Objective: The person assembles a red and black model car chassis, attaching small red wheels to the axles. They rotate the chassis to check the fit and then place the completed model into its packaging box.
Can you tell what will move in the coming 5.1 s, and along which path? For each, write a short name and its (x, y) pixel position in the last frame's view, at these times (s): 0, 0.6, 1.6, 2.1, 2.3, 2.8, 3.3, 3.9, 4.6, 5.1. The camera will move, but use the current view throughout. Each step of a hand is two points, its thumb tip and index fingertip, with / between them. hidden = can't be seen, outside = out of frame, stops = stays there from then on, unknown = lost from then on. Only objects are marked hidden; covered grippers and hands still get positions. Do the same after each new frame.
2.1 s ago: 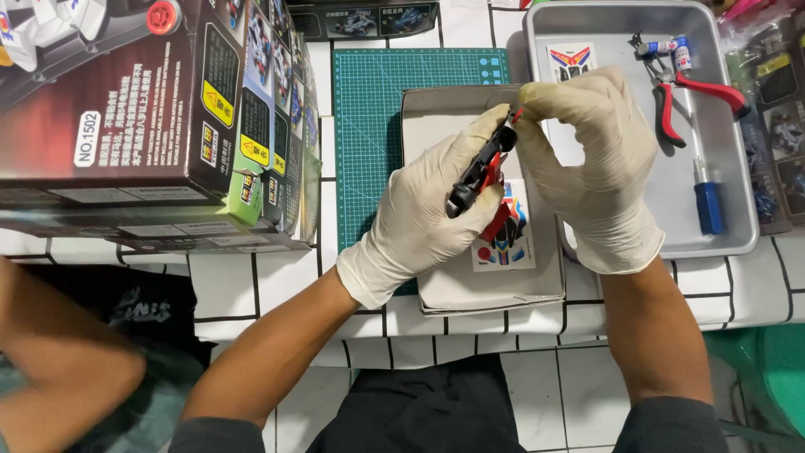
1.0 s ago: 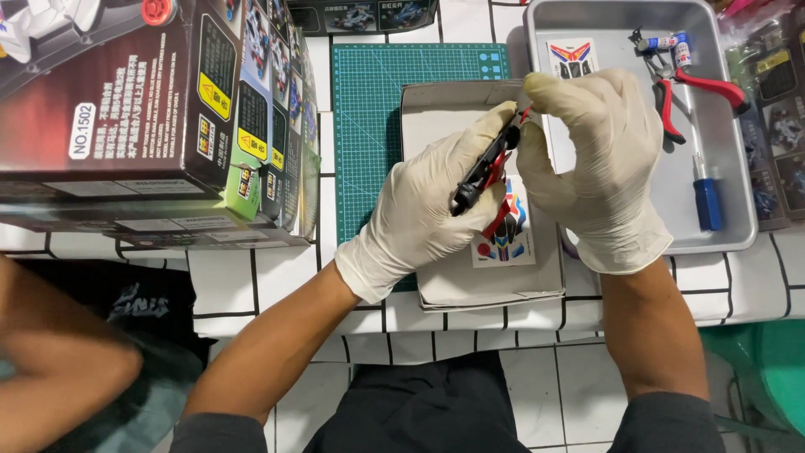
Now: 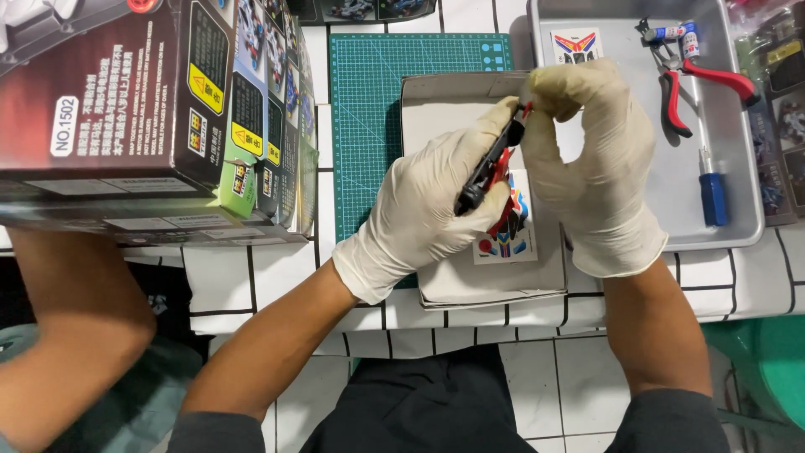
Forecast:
red and black model car: (492, 170) (446, 131) (470, 193) (479, 207) (477, 207) (475, 210) (478, 209) (483, 206) (468, 159) (443, 143)
small red roller wheel: (528, 108) (487, 64) (517, 136) hidden hidden hidden hidden hidden (527, 82) (488, 58)
small red roller wheel: hidden (495, 128) (526, 116) (490, 147) (488, 146) (487, 147) (486, 147) (485, 139) (425, 82) (391, 76)
left hand: (494, 178)/(509, 107) (458, 125)/(446, 106) (481, 169)/(472, 141) (498, 187)/(513, 137) (500, 188)/(515, 137) (499, 190)/(516, 138) (498, 205)/(517, 126) (508, 208)/(499, 111) (479, 137)/(462, 85) (447, 112)/(428, 89)
right hand: (555, 104)/(542, 89) (512, 126)/(489, 110) (531, 115)/(538, 109) (495, 136)/(504, 139) (495, 131)/(501, 136) (498, 122)/(491, 138) (487, 129)/(493, 127) (534, 150)/(504, 133) (523, 111)/(525, 49) (507, 135)/(501, 95)

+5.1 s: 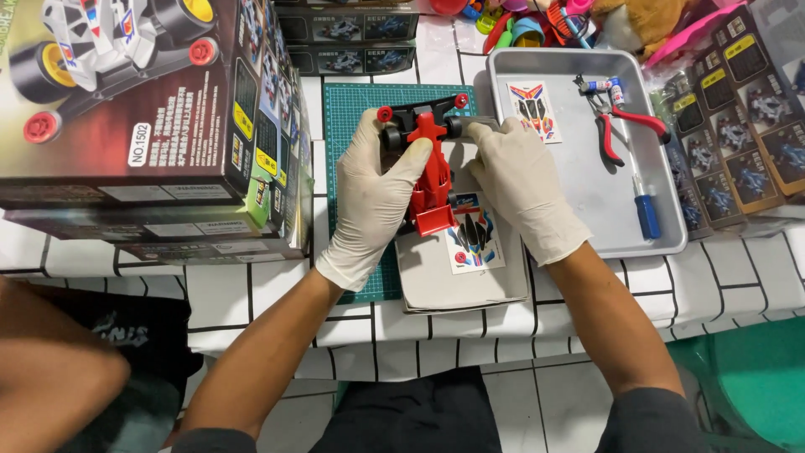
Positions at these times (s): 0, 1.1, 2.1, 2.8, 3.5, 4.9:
red and black model car: (428, 166) (442, 177) (455, 189) (457, 199) (459, 210) (464, 207)
small red roller wheel: (460, 101) hidden (485, 120) (485, 125) (478, 130) (455, 127)
small red roller wheel: (385, 113) (420, 136) (462, 155) (467, 164) (468, 180) (468, 173)
left hand: (430, 141)/(414, 124) (442, 155)/(439, 119) (462, 178)/(465, 118) (446, 173)/(470, 127) (462, 180)/(468, 151) (462, 182)/(466, 155)
right hand: (479, 165)/(472, 132) (463, 132)/(489, 95) (470, 152)/(486, 145) (481, 161)/(482, 155) (475, 174)/(474, 167) (481, 166)/(482, 156)

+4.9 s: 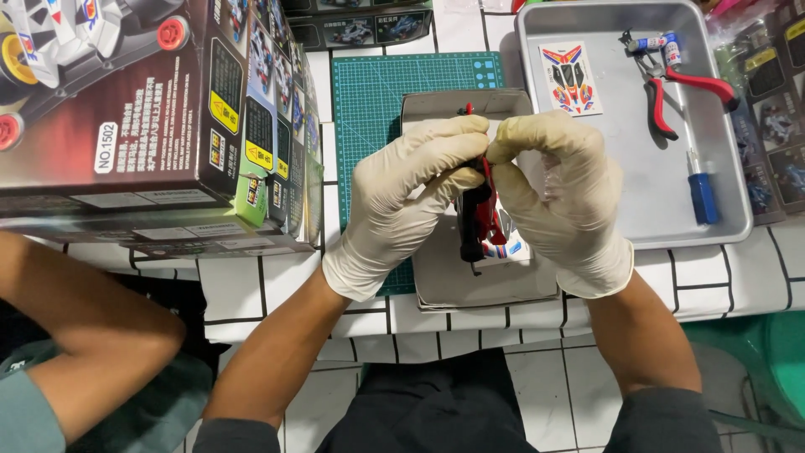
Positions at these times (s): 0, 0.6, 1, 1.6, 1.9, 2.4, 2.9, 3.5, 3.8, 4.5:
red and black model car: (479, 204) (480, 206) (478, 205) (477, 208) (478, 202) (480, 207) (483, 203) (479, 190) (445, 118) (466, 128)
small red roller wheel: (469, 109) (467, 108) (467, 107) (475, 111) (475, 108) (482, 112) (478, 108) (420, 72) (387, 50) (371, 99)
small red roller wheel: (485, 164) (484, 160) (483, 158) (489, 163) (487, 159) (492, 169) (490, 160) (468, 138) (372, 96) (399, 204)
left hand: (477, 175)/(482, 142) (473, 172)/(479, 137) (474, 171)/(479, 135) (478, 177)/(488, 143) (475, 178)/(483, 140) (482, 178)/(492, 148) (479, 178)/(490, 141) (457, 151)/(468, 116) (364, 112)/(368, 75) (397, 103)/(393, 60)
right hand: (501, 153)/(502, 143) (494, 147)/(523, 137) (498, 148)/(511, 138) (517, 152)/(514, 144) (507, 149)/(510, 150) (512, 153)/(515, 155) (512, 153)/(513, 153) (511, 143)/(531, 87) (486, 176)/(502, 58) (501, 180)/(523, 75)

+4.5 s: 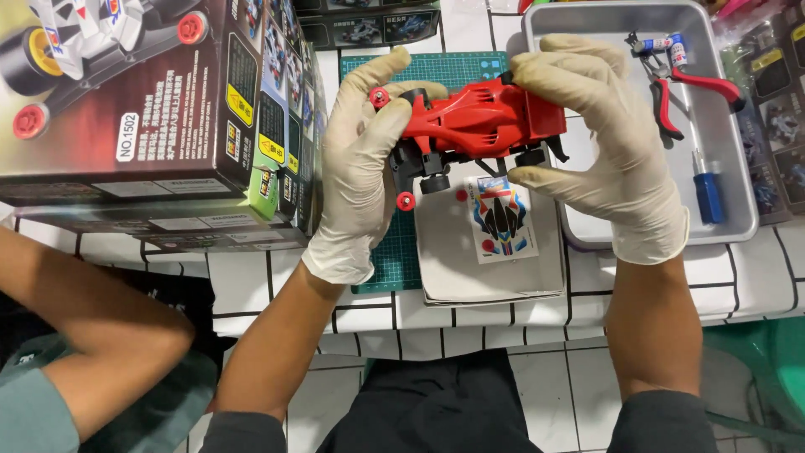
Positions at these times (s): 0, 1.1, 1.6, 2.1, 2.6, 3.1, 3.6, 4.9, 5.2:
red and black model car: (472, 126) (485, 165) (418, 115) (446, 133) (484, 176) (482, 177) (482, 178) (462, 159) (460, 159)
small red roller wheel: (379, 97) (441, 245) (417, 208) (423, 224) (432, 256) (427, 256) (424, 254) (422, 241) (422, 239)
small red roller wheel: (405, 200) (514, 235) (490, 163) (500, 198) (511, 254) (507, 254) (506, 256) (492, 229) (491, 228)
small red roller wheel: (462, 195) hidden (460, 195) (488, 156) (528, 98) (532, 100) (539, 97) (499, 76) (497, 75)
left hand: (404, 101)/(400, 59) (494, 172)/(485, 125) (407, 107)/(392, 84) (454, 129)/(428, 94) (483, 161)/(477, 132) (480, 162)/(477, 131) (478, 160)/(478, 129) (458, 141)/(451, 125) (458, 139)/(450, 123)
right hand: (506, 177)/(527, 74) (529, 142)/(523, 46) (472, 196)/(449, 180) (498, 159)/(475, 146) (536, 98)/(534, 89) (538, 96)/(540, 89) (562, 89)/(551, 73) (525, 121)/(520, 128) (537, 121)/(525, 129)

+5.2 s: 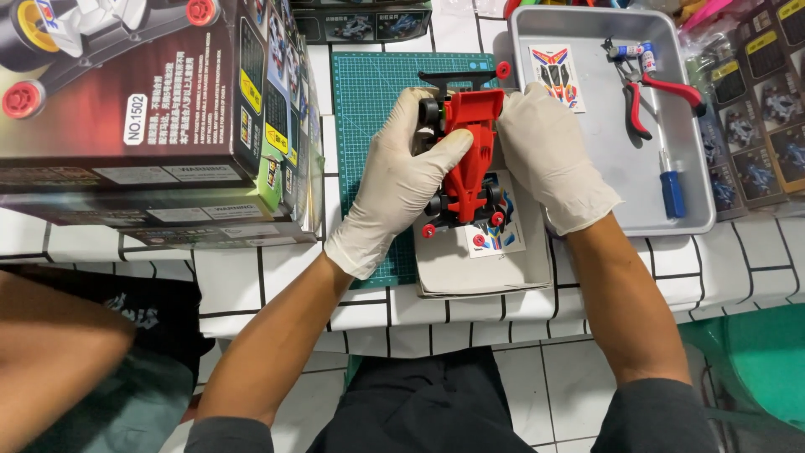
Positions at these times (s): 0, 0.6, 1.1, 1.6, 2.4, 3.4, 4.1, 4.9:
red and black model car: (467, 151) (443, 126) (459, 132) (483, 167) (490, 167) stops
small red roller wheel: (429, 230) (435, 217) (454, 221) (467, 247) (464, 245) (460, 239) hidden hidden
small red roller wheel: (497, 219) (508, 180) (521, 176) (521, 211) hidden hidden hidden hidden
small red roller wheel: (503, 70) (454, 25) (458, 31) (504, 85) (516, 102) (515, 99) (519, 103) (523, 103)
left hand: (466, 131)/(457, 116) (431, 108)/(418, 82) (448, 115)/(431, 84) (495, 160)/(483, 152) (500, 181)/(501, 105) (497, 180)/(497, 103) (498, 176)/(501, 103) (496, 183)/(500, 102)
right hand: (527, 120)/(515, 128) (455, 131)/(471, 160) (459, 150)/(455, 154) (549, 96)/(568, 75) (525, 101)/(552, 94) (526, 99)/(541, 93) (528, 100)/(545, 92) (533, 95)/(551, 98)

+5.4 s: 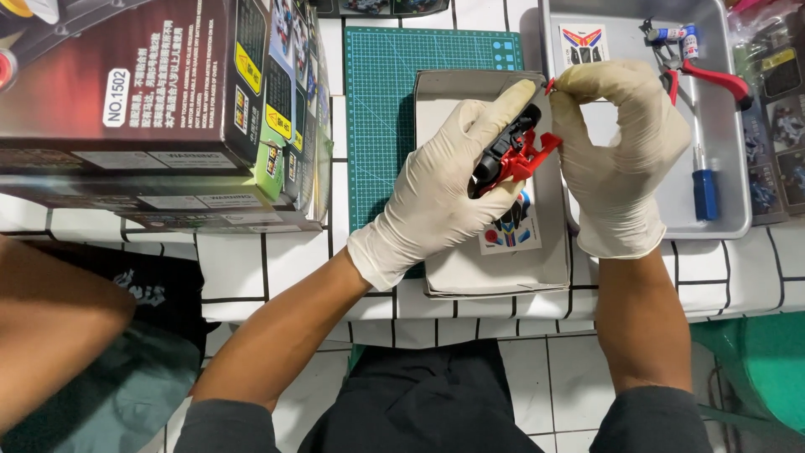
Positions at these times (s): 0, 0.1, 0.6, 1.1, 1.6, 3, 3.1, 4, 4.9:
red and black model car: (512, 155) (512, 155) (518, 160) (524, 163) stops
small red roller wheel: (550, 87) (552, 87) (558, 91) stops
left hand: (513, 176)/(524, 85) (518, 176)/(524, 87) (518, 184)/(531, 90) (518, 180)/(538, 96) (510, 190)/(536, 100) (511, 191)/(539, 98) (505, 190)/(539, 101) (507, 192)/(538, 101) (496, 191)/(536, 101)
right hand: (568, 76)/(575, 83) (572, 75)/(573, 86) (579, 82)/(586, 89) (580, 91)/(600, 84) (574, 86)/(597, 79) (578, 83)/(594, 81) (580, 82)/(595, 79) (578, 85)/(594, 87) (585, 85)/(589, 80)

